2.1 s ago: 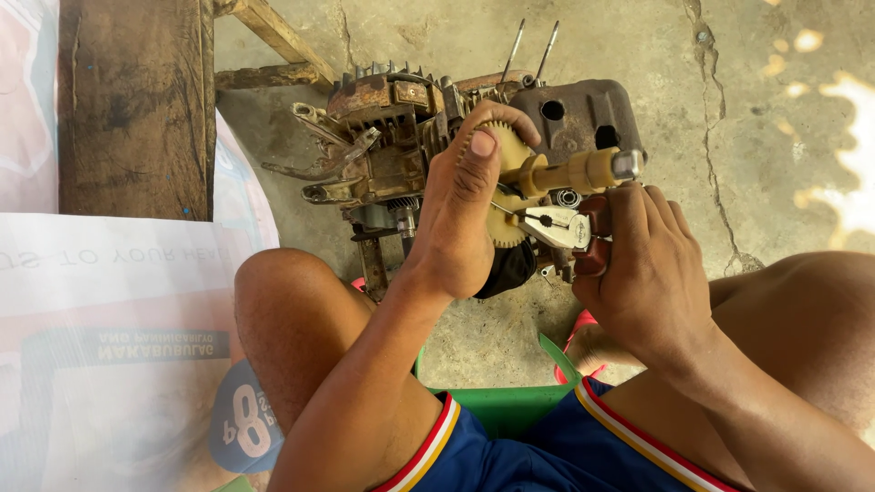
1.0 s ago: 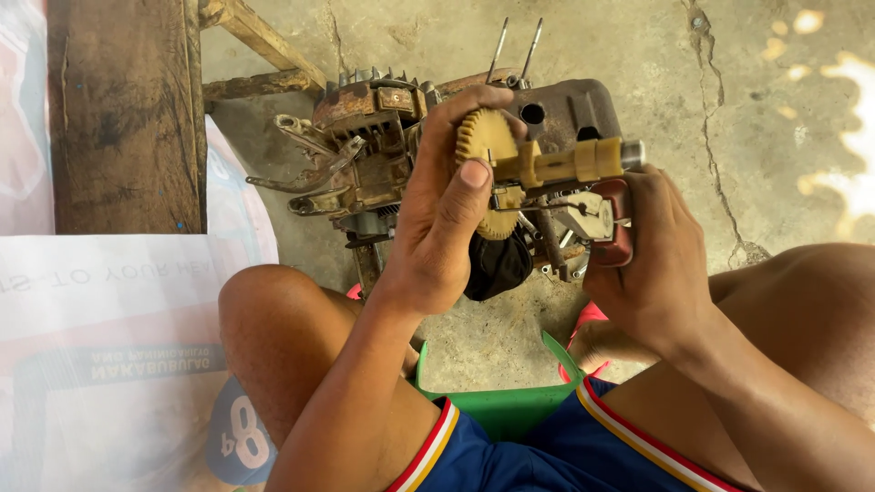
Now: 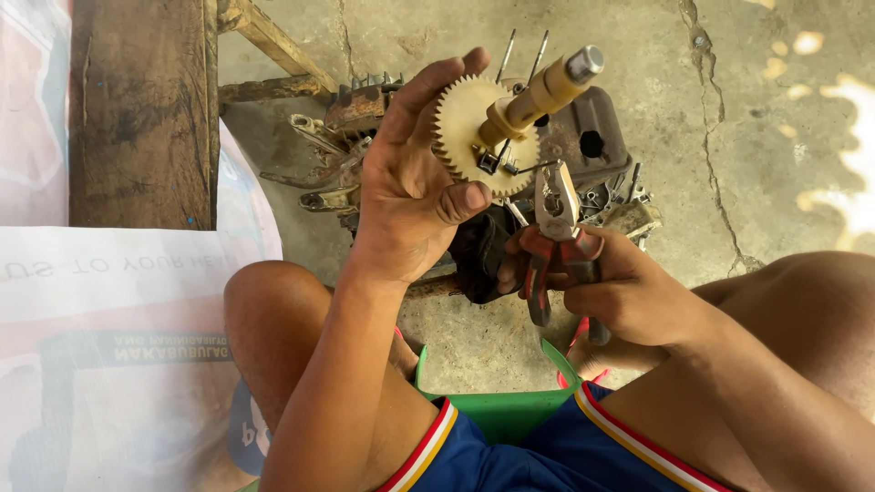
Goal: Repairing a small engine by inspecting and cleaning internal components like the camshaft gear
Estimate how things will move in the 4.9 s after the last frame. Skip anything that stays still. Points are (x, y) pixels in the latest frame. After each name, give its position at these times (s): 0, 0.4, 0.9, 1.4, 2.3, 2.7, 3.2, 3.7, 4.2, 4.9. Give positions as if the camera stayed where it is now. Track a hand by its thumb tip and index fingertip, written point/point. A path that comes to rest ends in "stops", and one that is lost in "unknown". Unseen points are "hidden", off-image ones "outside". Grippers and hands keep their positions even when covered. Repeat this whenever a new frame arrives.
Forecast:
camshaft with yellow plastic gear: (506, 118) (500, 136) (477, 113) (473, 161) (487, 178) (487, 178) (487, 177) (485, 172) (480, 169) (466, 161)
red-handled pliers: (558, 238) (557, 233) (551, 236) (558, 235) (562, 222) (562, 221) (565, 222) (562, 222) (566, 221) (562, 227)
V-shaped wire spring: (511, 167) (493, 175) (489, 184) (485, 194) (493, 206) (496, 206) (496, 206) (496, 203) (489, 201) (475, 195)
small black metal lever: (488, 161) (481, 171) (472, 182) (463, 194) (471, 208) (473, 210) (476, 211) (474, 207) (469, 204) (456, 199)
left hand: (489, 204)/(455, 72) (479, 201)/(457, 75) (449, 159)/(418, 81) (395, 163)/(466, 102) (426, 162)/(486, 122) (434, 165)/(486, 125) (436, 163)/(485, 126) (433, 146)/(479, 120) (431, 138)/(473, 124) (411, 129)/(453, 116)
right hand: (577, 307)/(515, 256) (573, 298)/(513, 241) (545, 280)/(514, 234) (564, 247)/(564, 199) (581, 232)/(588, 183) (585, 226)/(588, 178) (584, 225)/(591, 175) (585, 230)/(582, 182) (593, 237)/(586, 179) (600, 240)/(578, 178)

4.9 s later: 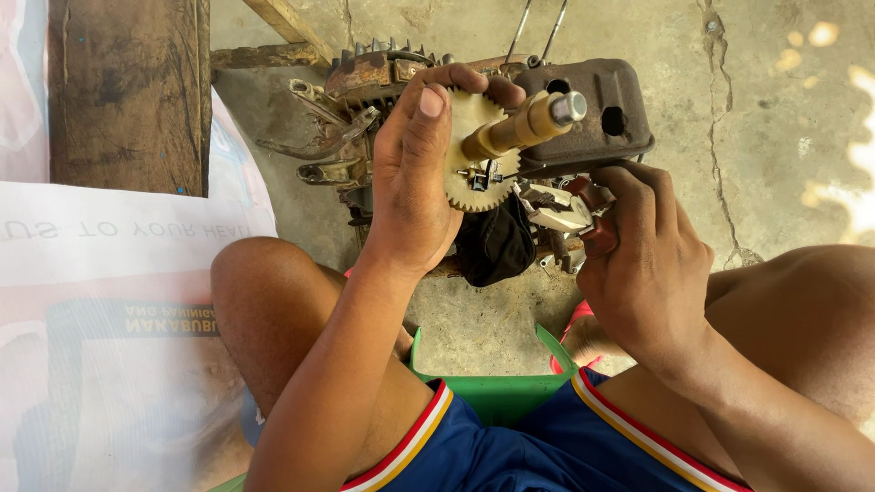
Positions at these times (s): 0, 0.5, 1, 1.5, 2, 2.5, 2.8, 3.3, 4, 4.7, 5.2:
camshaft with yellow plastic gear: (492, 139) (494, 151) (509, 195) (519, 198) (515, 193) (486, 178) (385, 143) (442, 147) (471, 159) (484, 171) (410, 104)
red-handled pliers: (580, 216) (590, 220) (606, 207) (603, 200) (590, 227) (571, 236) (574, 230) (573, 231) (565, 227) (568, 227) (618, 200)
V-shaped wire spring: (499, 178) (502, 185) (509, 223) (514, 222) (518, 221) (488, 207) hidden hidden hidden hidden hidden
small black metal lever: (479, 180) (479, 189) (486, 223) (493, 224) (492, 222) (462, 204) (374, 175) (426, 177) (446, 186) (459, 195) (407, 142)
left hand: (434, 100)/(480, 88) (442, 122)/(487, 94) (456, 196)/(521, 122) (483, 201)/(531, 125) (471, 170)/(524, 125) (435, 122)/(493, 109) (301, 95)/(365, 61) (377, 86)/(456, 72) (416, 96)/(487, 88) (443, 108)/(502, 98) (337, 60)/(420, 42)
right hand: (619, 231)/(602, 164) (629, 237)/(615, 168) (614, 209)/(633, 159) (620, 209)/(630, 173) (604, 220)/(619, 187) (590, 251)/(594, 223) (596, 248)/(580, 205) (595, 255)/(578, 209) (591, 248)/(580, 209) (589, 244)/(587, 220) (640, 218)/(637, 174)

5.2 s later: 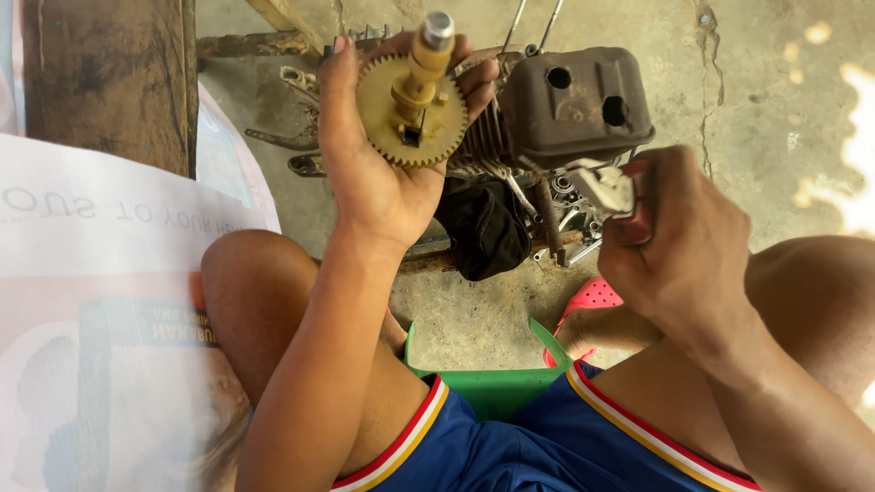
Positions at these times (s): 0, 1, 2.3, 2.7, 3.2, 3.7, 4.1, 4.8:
camshaft with yellow plastic gear: (416, 96) (467, 117) (460, 124) (433, 110) (437, 124) (433, 129) (476, 151) (491, 188)
red-handled pliers: (622, 198) (649, 139) (674, 118) (694, 122) (704, 124) (511, 296) (528, 246) (562, 236)
small black metal lever: (412, 135) (456, 156) (448, 162) (425, 151) (426, 160) (425, 163) (454, 186) (468, 216)
left hand: (341, 48)/(428, 31) (417, 73)/(483, 70) (386, 62)/(491, 63) (359, 59)/(467, 57) (368, 64)/(452, 69) (385, 66)/(464, 86) (417, 88)/(489, 96) (450, 137)/(504, 128)
right hand: (644, 217)/(642, 172) (674, 163)/(684, 109) (651, 173)/(674, 125) (666, 181)/(689, 106) (669, 174)/(679, 97) (520, 332)/(479, 331) (529, 292)/(485, 259) (547, 254)/(526, 208)

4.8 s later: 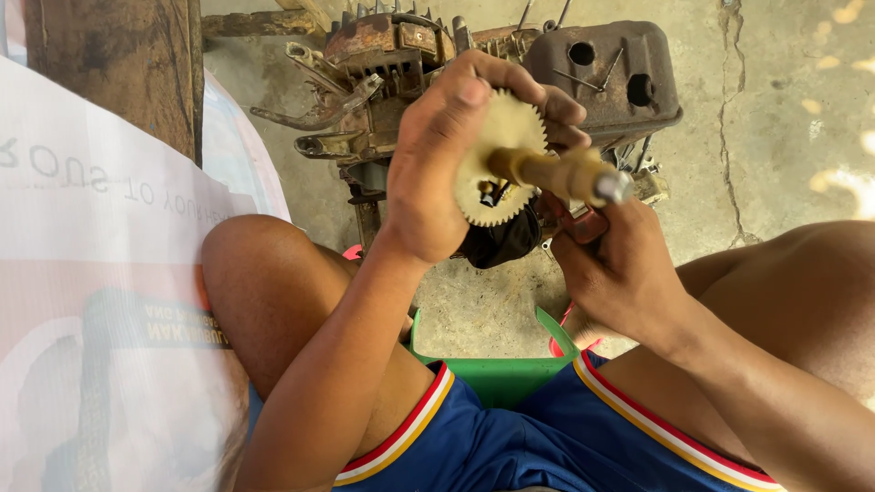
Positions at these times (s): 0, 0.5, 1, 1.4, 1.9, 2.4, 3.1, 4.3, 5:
camshaft with yellow plastic gear: (517, 164) (479, 133) (515, 158) (497, 135) (492, 140) (519, 177) (521, 198) (515, 158) (427, 114)
red-handled pliers: (581, 221) (558, 327) (535, 325) (567, 254) (524, 257) (523, 270) (544, 265) (542, 242) (569, 246)
small black metal lever: (491, 193) (463, 175) (488, 192) (475, 172) (468, 174) hidden hidden hidden (418, 148)
left hand: (477, 106)/(535, 99) (412, 60)/(488, 74) (464, 83)/(535, 97) (436, 70)/(509, 76) (440, 82)/(498, 75) (515, 143)/(538, 113) (545, 190)/(551, 141) (512, 157)/(490, 96) (368, 90)/(378, 119)
right hand: (564, 240)/(545, 191) (538, 294)/(546, 265) (524, 291)/(527, 258) (550, 267)/(575, 195) (521, 307)/(478, 257) (533, 321)/(481, 279) (539, 297)/(509, 243) (539, 255)/(544, 199) (558, 263)/(567, 197)

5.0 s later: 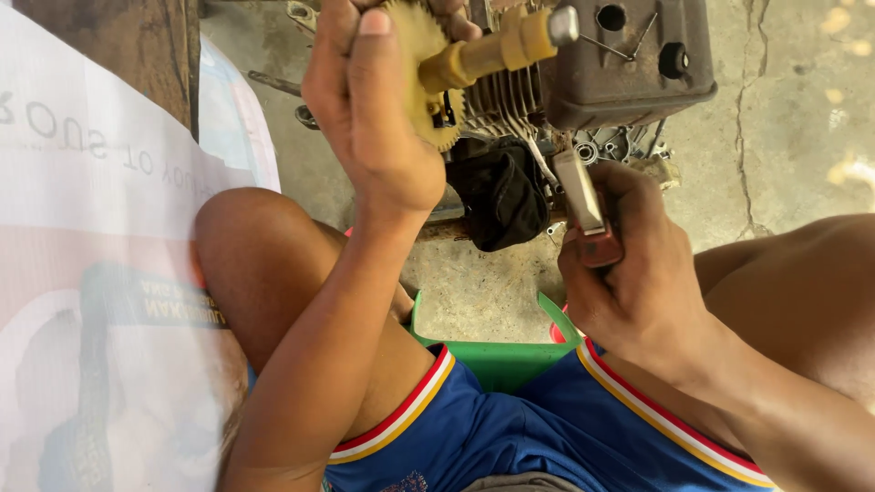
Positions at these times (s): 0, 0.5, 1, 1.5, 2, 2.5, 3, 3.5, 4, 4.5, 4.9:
camshaft with yellow plastic gear: (451, 68) (507, 94) (546, 119) (552, 103) (555, 99) (529, 83) (486, 59) (469, 53) (486, 58) (481, 57) (478, 59)
red-handled pliers: (591, 230) (550, 219) (556, 220) (558, 218) (562, 210) (546, 228) (582, 211) (772, 94) (734, 83) (738, 76) (752, 82)
small black metal lever: (437, 109) hidden hidden hidden hidden (517, 134) (559, 118) outside outside (694, 54) (694, 54)
left hand: (384, 34)/(393, 73) (469, 63)/(486, 18) (538, 112)/(526, 43) (539, 98)/(530, 19) (534, 86)/(546, 13) (488, 48)/(515, 4) (410, 1)/outside outside (408, 5)/outside stops
right hand: (577, 247)/(593, 176) (545, 255)/(526, 195) (547, 252)/(539, 186) (542, 259)/(529, 213) (568, 232)/(564, 178) (532, 270)/(519, 248) (565, 252)/(550, 195) (791, 120)/(826, 54) (749, 110)/(785, 50) (753, 115)/(770, 35) (766, 121)/(783, 35)

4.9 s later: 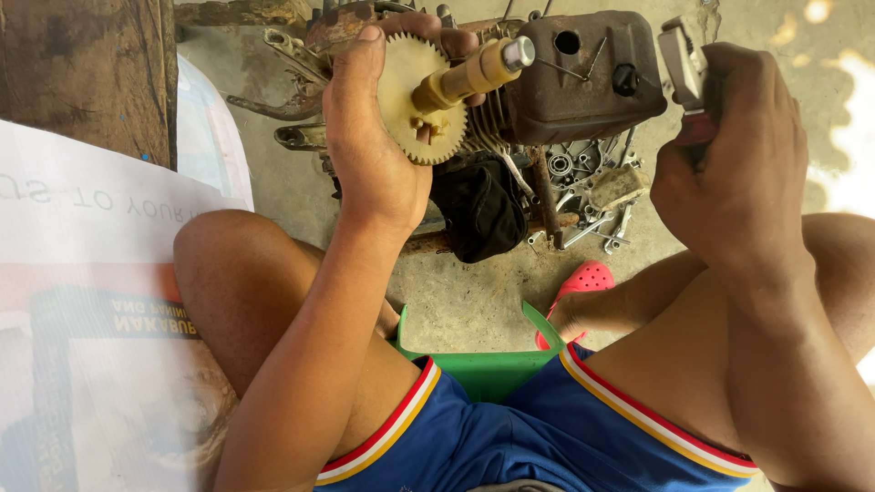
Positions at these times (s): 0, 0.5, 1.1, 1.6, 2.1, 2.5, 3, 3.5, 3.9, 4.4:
camshaft with yellow plastic gear: (437, 92) (439, 88) (469, 115) (506, 151) (527, 167) (494, 148) (458, 117) (430, 94) (427, 87) (491, 81)
red-handled pliers: (692, 98) (744, 96) (580, 230) (567, 221) (573, 210) (564, 212) (553, 207) (566, 194) (550, 253) (560, 203)
left hand: (371, 44)/(436, 27) (373, 44)/(442, 30) (407, 58)/(485, 44) (461, 117)/(496, 77) (475, 108)/(534, 100) (441, 98)/(493, 80) (405, 77)/(443, 48) (358, 48)/(437, 28) (353, 32)/(483, 46) (477, 92)/(469, 12)
right hand: (709, 131)/(711, 56) (720, 130)/(742, 38) (570, 283)/(530, 218) (576, 233)/(568, 172) (594, 227)/(579, 154) (572, 240)/(533, 150) (560, 250)/(541, 232) (581, 266)/(520, 219) (554, 336)/(493, 251) (556, 278)/(524, 182)

